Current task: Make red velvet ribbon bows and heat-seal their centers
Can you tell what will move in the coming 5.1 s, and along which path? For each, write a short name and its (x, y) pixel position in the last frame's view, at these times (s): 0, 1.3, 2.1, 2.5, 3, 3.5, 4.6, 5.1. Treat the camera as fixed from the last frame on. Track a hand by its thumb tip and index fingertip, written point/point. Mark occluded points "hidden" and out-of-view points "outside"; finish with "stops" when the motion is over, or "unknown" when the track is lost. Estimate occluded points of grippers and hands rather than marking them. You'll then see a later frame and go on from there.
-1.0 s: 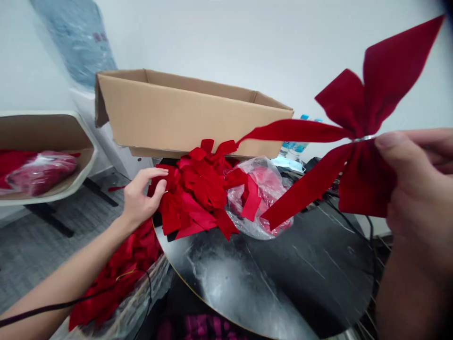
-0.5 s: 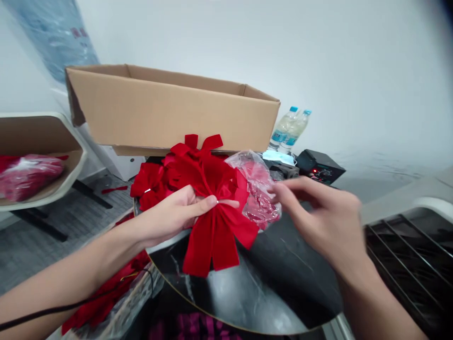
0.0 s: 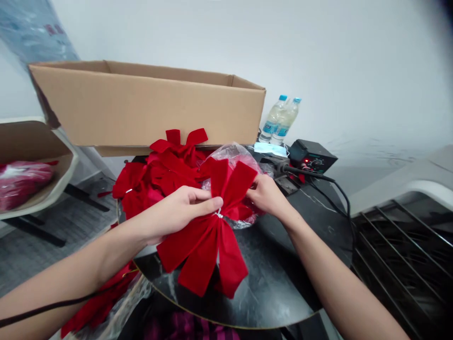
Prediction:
red velvet bow: (218, 216) (228, 230) (228, 230) (228, 230) (228, 230) (230, 244) (280, 256) (251, 217)
short red velvet strip: hidden (237, 180) (235, 183) (236, 188) (235, 193) (289, 252) (266, 235) (266, 225)
left hand: (227, 205)/(210, 218) (233, 186)/(230, 181) (232, 186)/(231, 179) (235, 191)/(236, 185) (231, 190)/(236, 189) (227, 249)/(231, 237) (248, 241)/(261, 188) (237, 213)/(223, 177)
right hand: (238, 188)/(238, 193) (247, 185)/(248, 177) (242, 186)/(243, 175) (240, 191)/(237, 186) (242, 194)/(239, 195) (295, 263)/(292, 260) (274, 241)/(270, 245) (268, 229)/(264, 231)

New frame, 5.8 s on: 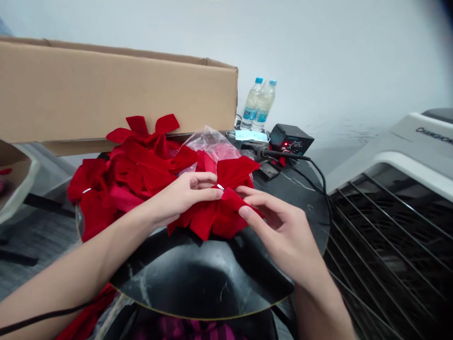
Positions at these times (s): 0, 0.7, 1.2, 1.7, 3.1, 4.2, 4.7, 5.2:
red velvet bow: (218, 191) (218, 189) (227, 192) (228, 192) (227, 200) (235, 198) (240, 200) (243, 203)
short red velvet strip: (239, 202) (242, 189) (226, 195) (229, 194) (227, 195) (240, 204) (244, 206) (243, 216)
left hand: (229, 195)/(222, 188) (220, 183)/(229, 190) (230, 200)/(226, 197) (226, 188)/(210, 196) (222, 186)/(216, 194) (232, 198)/(217, 192) (236, 207)/(233, 208) (237, 223)/(230, 207)
right hand: (240, 210)/(236, 207) (244, 199)/(241, 198) (229, 201)/(228, 207) (232, 202)/(233, 205) (230, 203)/(235, 211) (240, 209)/(252, 215) (241, 211)/(252, 215) (243, 223)/(247, 224)

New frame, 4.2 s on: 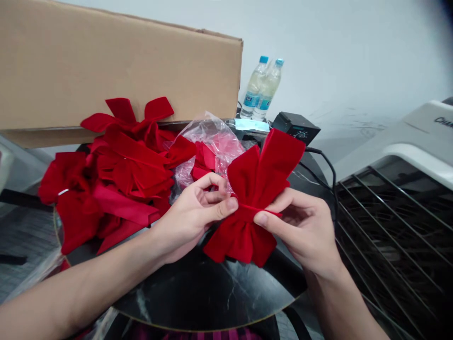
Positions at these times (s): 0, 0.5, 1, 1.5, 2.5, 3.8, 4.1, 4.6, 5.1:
red velvet bow: (249, 203) (253, 204) (255, 207) (240, 246) (235, 212) (235, 211) (235, 213) (232, 217) (227, 221)
short red velvet strip: (253, 209) (257, 211) (255, 221) (252, 221) (245, 220) (242, 207) (238, 211) (233, 214) (225, 217)
left hand: (245, 202)/(225, 194) (248, 211)/(244, 213) (248, 229)/(238, 210) (245, 222)/(236, 239) (241, 212)/(225, 209) (238, 208)/(232, 213) (238, 209)/(229, 197) (243, 218)/(225, 197) (235, 229)/(227, 198)
right hand: (252, 214)/(267, 220) (254, 216)/(266, 221) (255, 229)/(261, 232) (282, 272)/(262, 272) (289, 258)/(283, 249) (256, 226)/(243, 219) (268, 239)/(248, 237) (250, 226)/(238, 222) (239, 219)/(234, 215)

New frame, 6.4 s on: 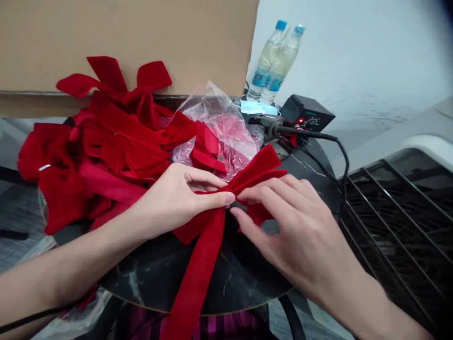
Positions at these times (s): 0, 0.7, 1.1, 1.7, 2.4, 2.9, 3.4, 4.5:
red velvet bow: (226, 198) (226, 182) (226, 178) (222, 172) (224, 177) (225, 179) (213, 160) (225, 178)
left hand: (236, 204)/(236, 189) (231, 180)/(223, 169) (234, 176)/(223, 167) (231, 168)/(220, 161) (232, 179)/(222, 169) (238, 172)/(230, 174) (214, 154)/(213, 148) (228, 173)/(231, 168)
right hand: (241, 207)/(244, 206) (230, 202)/(226, 195) (233, 211)/(229, 208) (242, 195)/(237, 187) (261, 193)/(255, 180) (257, 193)/(254, 198) (309, 217)/(310, 214) (292, 140)/(296, 145)

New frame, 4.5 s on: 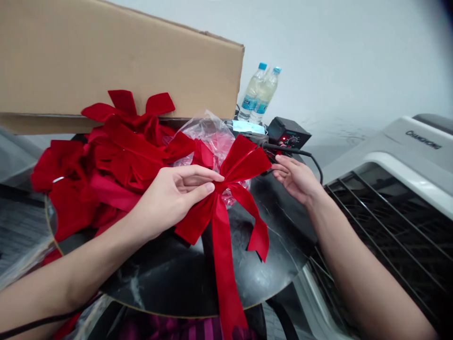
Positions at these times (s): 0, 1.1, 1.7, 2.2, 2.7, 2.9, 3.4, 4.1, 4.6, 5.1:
red velvet bow: (220, 187) (214, 189) stops
black soldering iron: (280, 148) hidden (280, 215) (275, 215) (273, 216) (272, 216) (267, 222) (263, 224) (261, 224) (282, 177)
left hand: (222, 183)/(225, 179) (216, 187)/(220, 184) (214, 189)/(220, 185) stops

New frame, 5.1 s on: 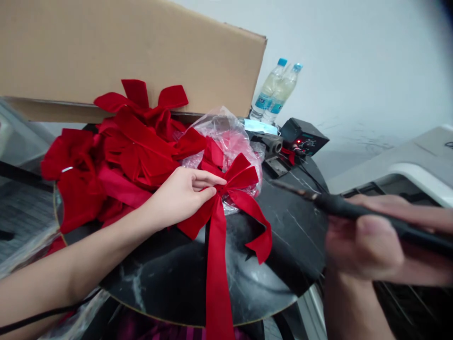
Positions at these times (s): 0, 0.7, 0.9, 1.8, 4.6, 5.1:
red velvet bow: (221, 191) (222, 188) (222, 189) (231, 222) hidden hidden
black soldering iron: (302, 187) (314, 153) (297, 151) (291, 150) stops
red velvet bow: (68, 171) (68, 171) (68, 171) (68, 171) (362, 202) (229, 201)
left hand: (222, 190)/(228, 184) (225, 189)/(228, 182) (225, 190)/(228, 183) (233, 214)/(227, 205) unknown

